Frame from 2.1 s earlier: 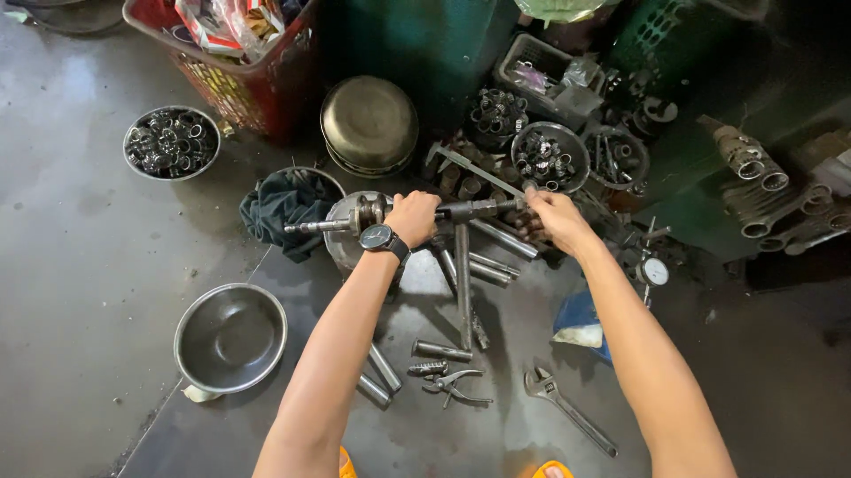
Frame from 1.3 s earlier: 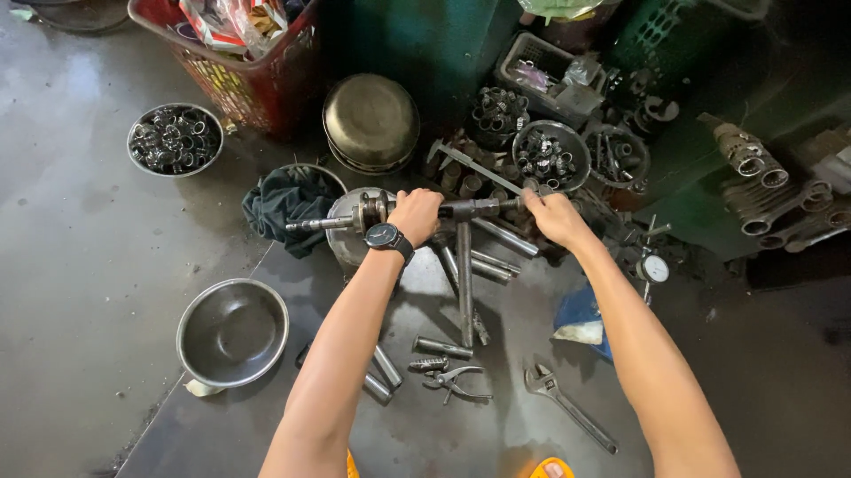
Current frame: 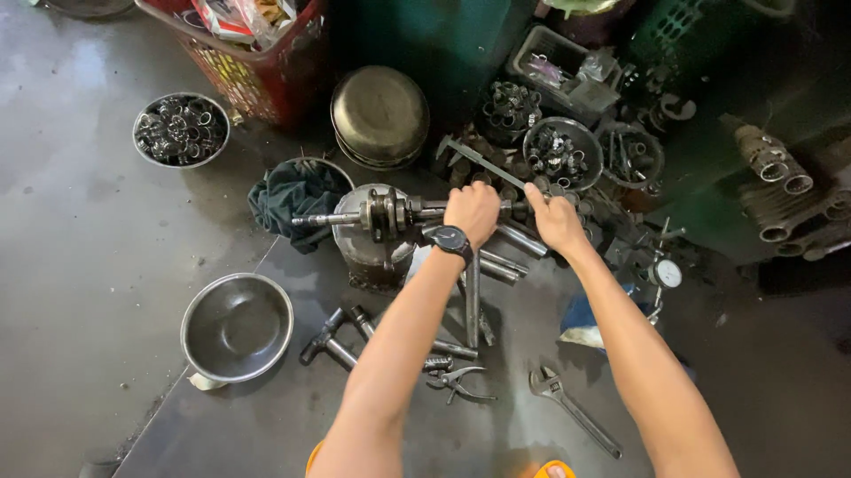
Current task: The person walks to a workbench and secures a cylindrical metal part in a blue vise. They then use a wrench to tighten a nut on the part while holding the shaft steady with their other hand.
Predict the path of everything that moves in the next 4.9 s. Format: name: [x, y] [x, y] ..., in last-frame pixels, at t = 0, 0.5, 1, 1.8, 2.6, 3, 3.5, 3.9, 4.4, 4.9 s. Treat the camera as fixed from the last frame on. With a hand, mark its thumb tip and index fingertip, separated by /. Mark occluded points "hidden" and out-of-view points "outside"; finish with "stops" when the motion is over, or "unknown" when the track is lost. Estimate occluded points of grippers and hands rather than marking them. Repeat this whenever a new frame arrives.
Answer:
adjustable wrench: [573, 409] [573, 409] [573, 409] [573, 409] hidden hidden [536, 269] [526, 246] [524, 242] [520, 242]
left hand: [492, 216]/[481, 201] [495, 206]/[493, 207] [496, 206]/[496, 206] [489, 211]/[493, 206] [488, 211]/[491, 197] [498, 216]/[500, 206] [498, 224]/[500, 220] [495, 232]/[498, 227] stops
right hand: [529, 188]/[541, 215] [525, 219]/[531, 201] [516, 289]/[532, 278] [409, 371]/[396, 349] unknown

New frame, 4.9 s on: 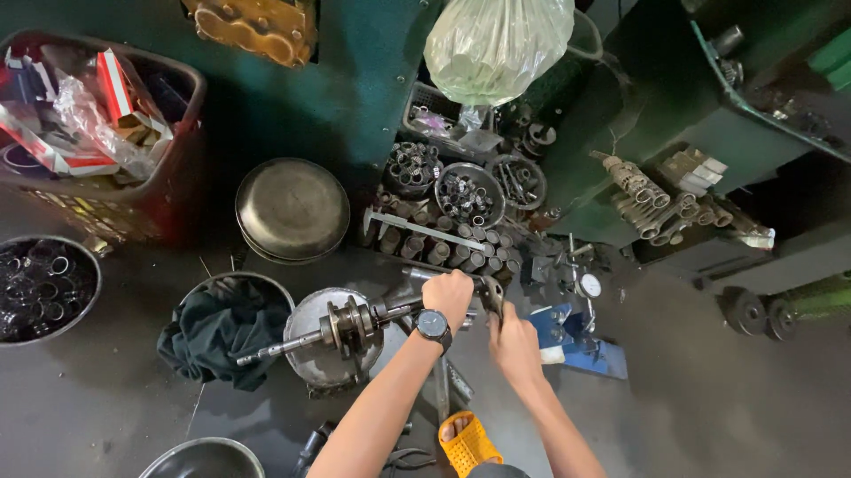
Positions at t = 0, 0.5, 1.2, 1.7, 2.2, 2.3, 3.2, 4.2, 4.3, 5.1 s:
adjustable wrench: [500, 323] [522, 353] [527, 356] [522, 275] [527, 280] [533, 284] [595, 344] [478, 312] [479, 311] [501, 333]
right hand: [492, 318]/[500, 305] [496, 308]/[507, 302] [555, 407]/[547, 383] [547, 246]/[518, 233] [536, 274]/[543, 270] [545, 284]/[551, 277] [567, 351]/[567, 368] [467, 324]/[477, 342] [468, 324]/[477, 341] [516, 338]/[527, 382]

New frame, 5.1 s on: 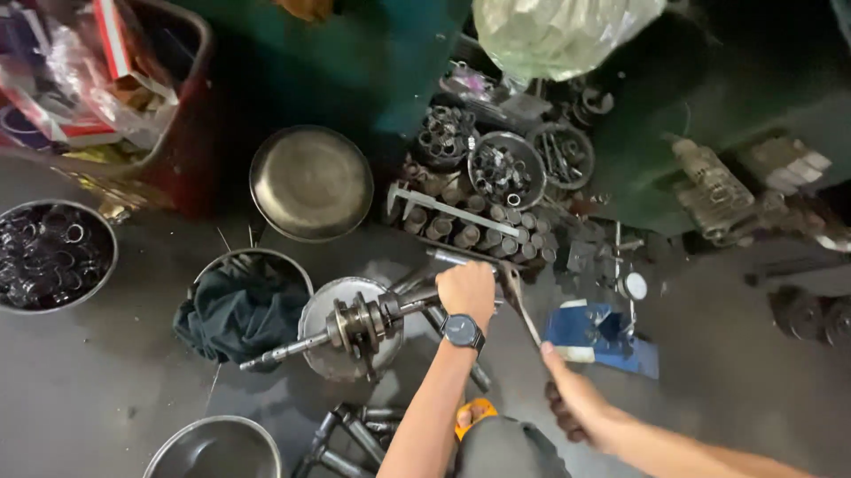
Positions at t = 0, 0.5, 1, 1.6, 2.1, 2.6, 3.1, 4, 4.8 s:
adjustable wrench: [536, 341] [549, 347] [527, 322] [516, 296] [507, 307] [546, 347] [542, 350] [518, 272] [515, 305]
left hand: [481, 278]/[481, 286] [480, 282]/[480, 287] [482, 285]/[479, 285] [481, 283]/[480, 285] [479, 285]/[478, 289] [483, 275]/[482, 283] [485, 288]/[484, 289] [503, 328]/[502, 321] [497, 296]/[494, 298]
right hand: [551, 347]/[558, 396] [532, 341]/[537, 342] [520, 322]/[526, 318] [506, 296]/[520, 292] [515, 327]/[510, 344] [556, 359]/[571, 397] [567, 400]/[569, 396] [502, 210]/[507, 209] [513, 274]/[498, 295]

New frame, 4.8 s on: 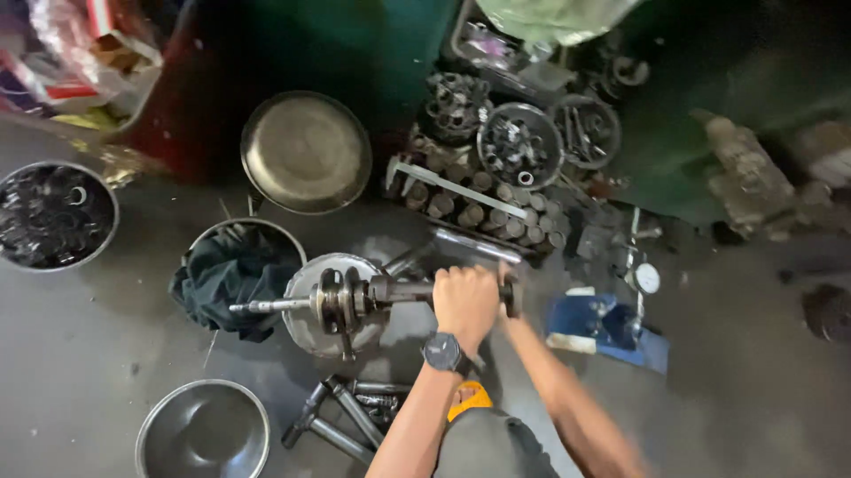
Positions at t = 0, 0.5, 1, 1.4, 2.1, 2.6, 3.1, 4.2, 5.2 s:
adjustable wrench: [509, 295] [539, 377] [550, 377] [516, 322] [497, 284] [501, 291] [499, 300] [553, 361] [497, 292]
left hand: [481, 288]/[478, 289] [482, 280]/[481, 286] [471, 276]/[473, 281] [475, 272]/[476, 277] [472, 276]/[472, 277] [471, 273]/[471, 275] [470, 277]/[468, 275] [470, 272]/[469, 275] [469, 270]/[468, 273]
right hand: [508, 262]/[492, 283] [553, 421]/[538, 423] [535, 386]/[542, 382] [503, 329]/[505, 346] [481, 284]/[481, 294] [485, 296]/[493, 317] [500, 321]/[493, 328] [538, 384]/[546, 384] [483, 299]/[492, 322]

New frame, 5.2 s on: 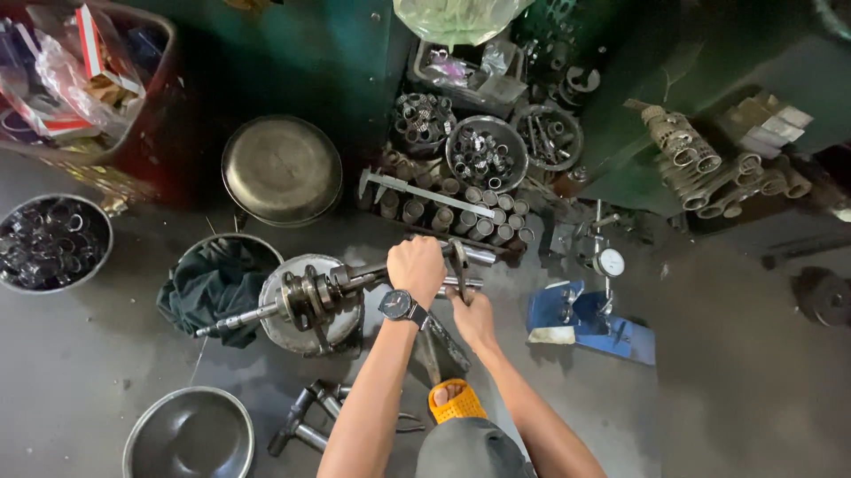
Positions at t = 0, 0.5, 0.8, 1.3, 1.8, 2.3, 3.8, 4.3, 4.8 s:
adjustable wrench: [463, 281] [468, 301] [483, 329] [509, 341] [463, 288] [462, 281] [494, 336] [463, 286] [464, 287]
right hand: [450, 289]/[461, 310] [477, 321]/[485, 353] [489, 344]/[510, 382] [494, 353]/[507, 362] [454, 301]/[463, 320] [449, 293]/[458, 310] [479, 343]/[486, 362] [453, 295]/[462, 316] [452, 296]/[460, 315]

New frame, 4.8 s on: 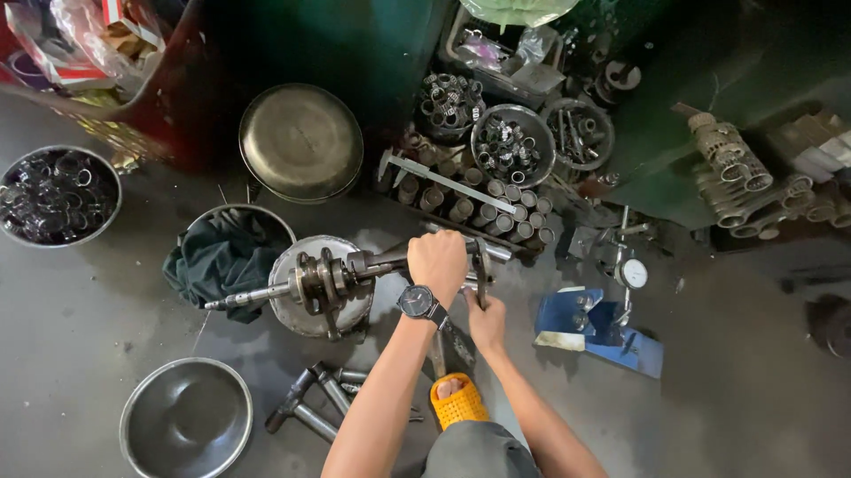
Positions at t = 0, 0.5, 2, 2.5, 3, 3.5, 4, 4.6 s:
crankshaft with attached puller tool: [356, 267] [358, 267] [354, 269] [358, 269] [359, 272] [370, 278] [358, 270] [357, 269]
adjustable wrench: [481, 281] [484, 292] [481, 296] [484, 283] [485, 301] [506, 335] [520, 341] [478, 278]
right hand: [468, 290]/[474, 310] [488, 304]/[477, 322] [471, 301]/[477, 322] [469, 292]/[476, 314] [490, 313]/[475, 329] [510, 345]/[518, 394] [508, 366]/[520, 386] [467, 290]/[473, 311]

